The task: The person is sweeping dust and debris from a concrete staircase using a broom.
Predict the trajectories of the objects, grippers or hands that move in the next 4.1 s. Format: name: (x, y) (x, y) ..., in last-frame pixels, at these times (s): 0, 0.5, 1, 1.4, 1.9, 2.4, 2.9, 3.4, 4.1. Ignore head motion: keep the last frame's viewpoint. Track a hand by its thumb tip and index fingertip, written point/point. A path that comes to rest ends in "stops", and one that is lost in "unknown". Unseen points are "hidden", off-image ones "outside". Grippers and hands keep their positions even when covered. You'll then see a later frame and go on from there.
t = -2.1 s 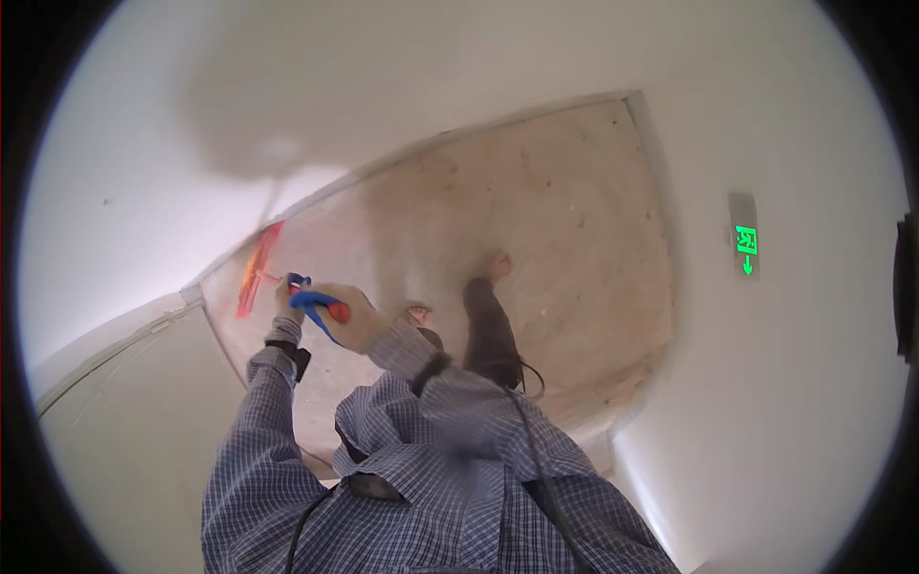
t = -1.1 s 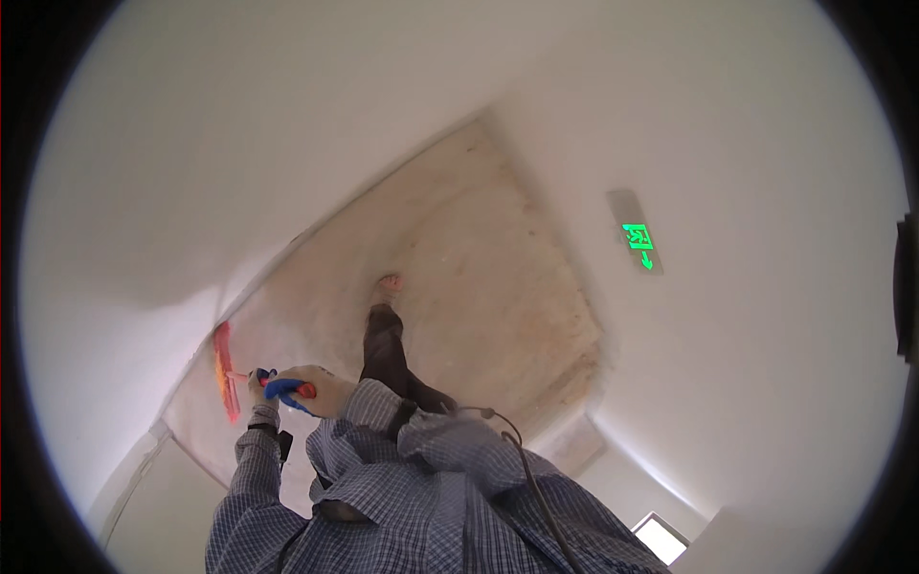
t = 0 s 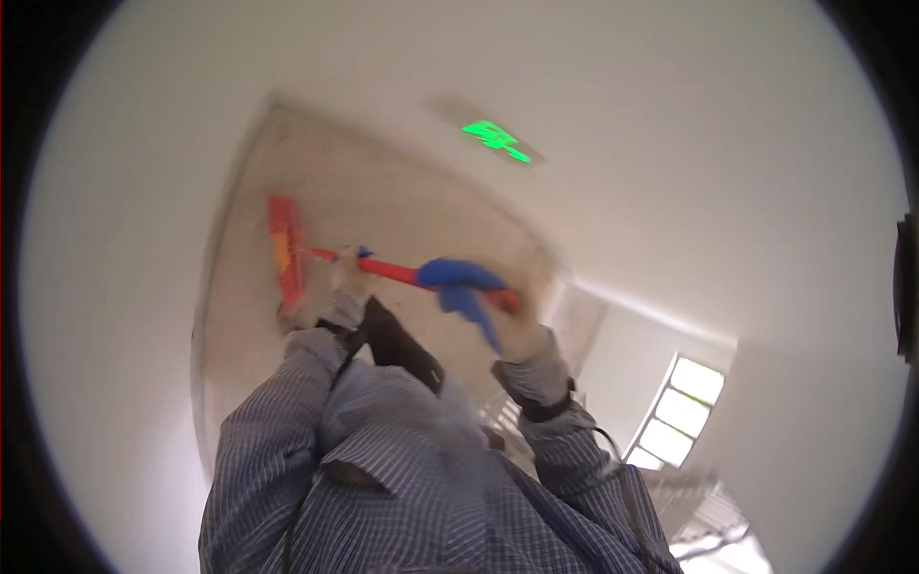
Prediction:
red broom: (368, 264) (461, 285) (437, 218) (510, 224) (454, 211) (574, 265) (474, 449) (511, 381) (522, 425)
left hand: (370, 262)/(364, 257) (399, 273)/(401, 267) (393, 215)/(384, 218) (468, 235)/(473, 225) (411, 221)/(407, 223) (578, 288)/(572, 285) (617, 453)/(608, 448) (588, 397)/(580, 397) (575, 422)/(573, 422)
right hand: (456, 294)/(438, 273) (548, 359)/(548, 336) (546, 267)/(546, 242) (614, 271)/(613, 254) (560, 252)/(562, 227) (567, 327)/(549, 315) (413, 431)/(407, 431) (478, 357)/(475, 358) (497, 409)/(493, 412)

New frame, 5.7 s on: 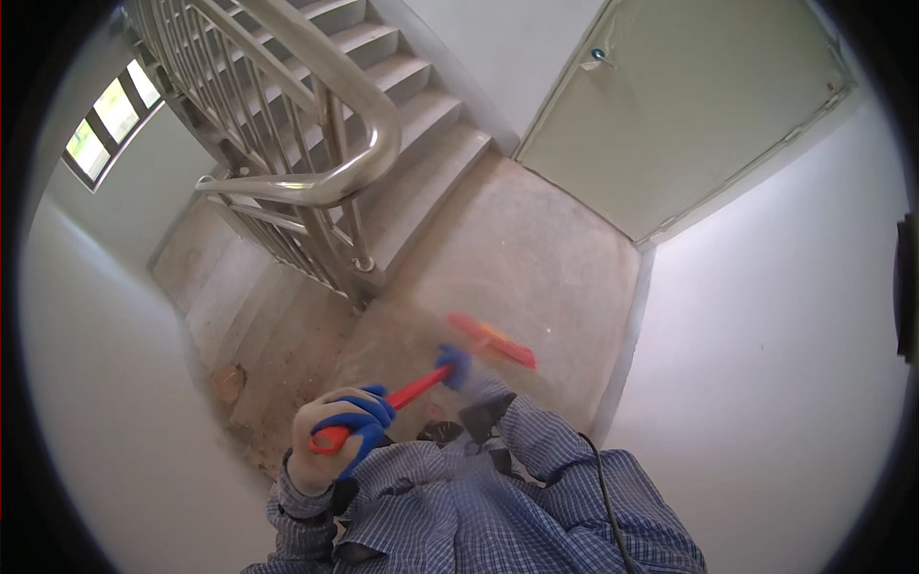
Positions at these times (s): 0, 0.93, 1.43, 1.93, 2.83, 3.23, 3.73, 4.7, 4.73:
red broom: (439, 375) (493, 196) (407, 301) (403, 352) (273, 440) (296, 410) (427, 513) outside (386, 573)
left hand: (369, 433)/(369, 426) (496, 193)/(497, 195) (431, 294)/(436, 304) (375, 395)/(380, 394) (309, 438)/(285, 429) (315, 466)/(286, 472) (439, 469)/(443, 473) (346, 545)/(349, 544) (368, 540)/(372, 539)
right hand: (441, 365)/(436, 348) (485, 195)/(486, 196) (387, 321)/(381, 310) (403, 338)/(403, 342) (277, 444)/(272, 443) (274, 417)/(273, 422) (351, 541)/(354, 557) outside outside

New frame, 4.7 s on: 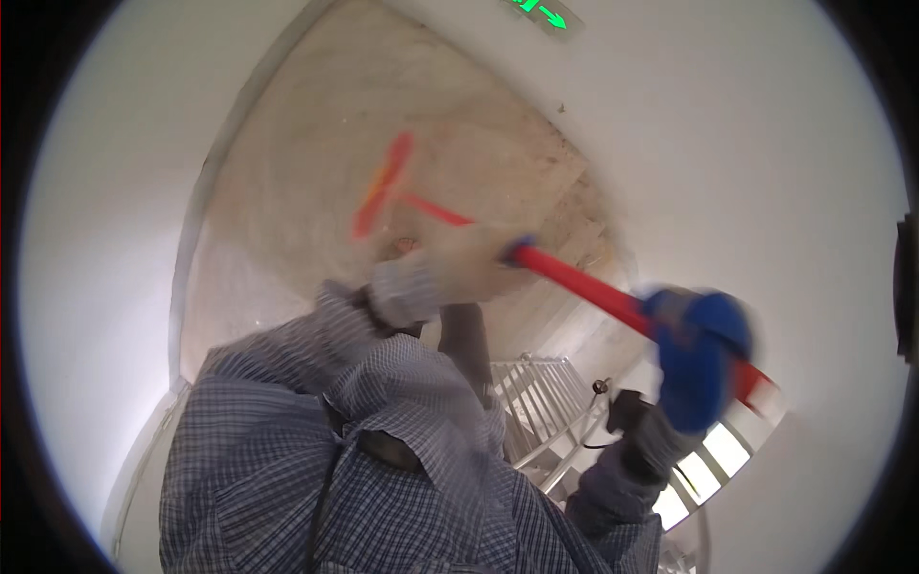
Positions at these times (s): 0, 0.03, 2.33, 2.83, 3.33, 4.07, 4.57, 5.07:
red broom: (526, 255) (481, 250) (439, 24) (632, 117) (521, 195) (572, 127) (689, 235) (529, 78)
left hand: (524, 273)/(520, 259) (489, 264)/(484, 249) (436, 38)/(431, 37) (599, 174)/(601, 172) (491, 207)/(488, 204) (518, 124)/(515, 119) (654, 241)/(651, 247) (478, 74)/(472, 77)
right hand: (661, 325)/(655, 295) (633, 304)/(625, 272) (522, 48)/(524, 41) (775, 111)/(765, 102) (627, 266)/(625, 244) (693, 235)/(686, 210) (753, 284)/(755, 279) (625, 148)/(625, 132)

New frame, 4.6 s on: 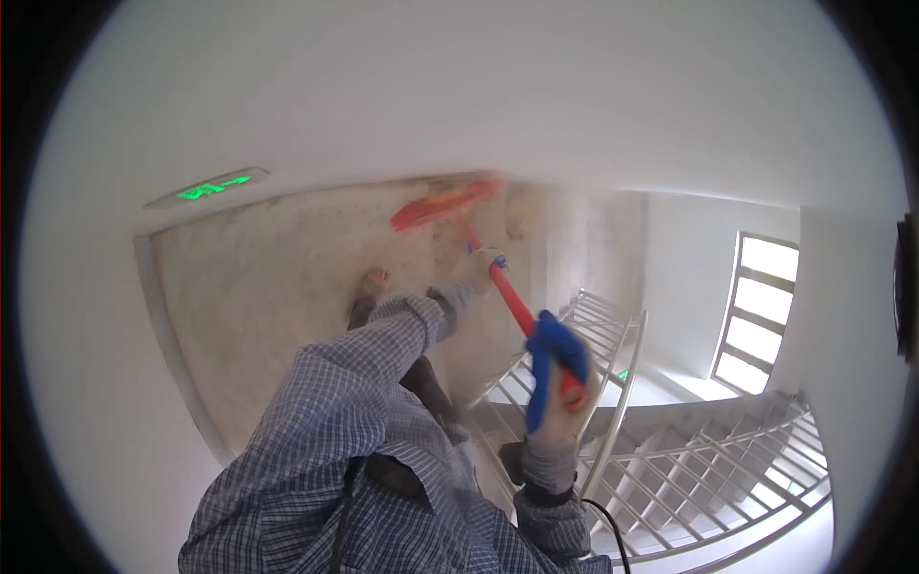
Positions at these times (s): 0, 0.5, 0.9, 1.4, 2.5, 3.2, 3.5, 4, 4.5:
red broom: (497, 273) (279, 286) (475, 276) (599, 301) (557, 383) (479, 466) (526, 405) (524, 359) (578, 356)
left hand: (499, 260)/(501, 267) (269, 275)/(268, 282) (459, 270)/(457, 269) (597, 295)/(592, 297) (577, 459)/(575, 461) (525, 468)/(520, 469) (589, 430)/(583, 430) (589, 365)/(599, 367) (594, 373)/(614, 362)
right hand: (548, 349)/(553, 333) (353, 316)/(343, 297) (522, 344)/(528, 315) (562, 347)/(560, 329) (540, 341)/(539, 337) (460, 444)/(461, 443) (507, 368)/(508, 368) (496, 330)/(497, 328) (595, 346)/(595, 345)

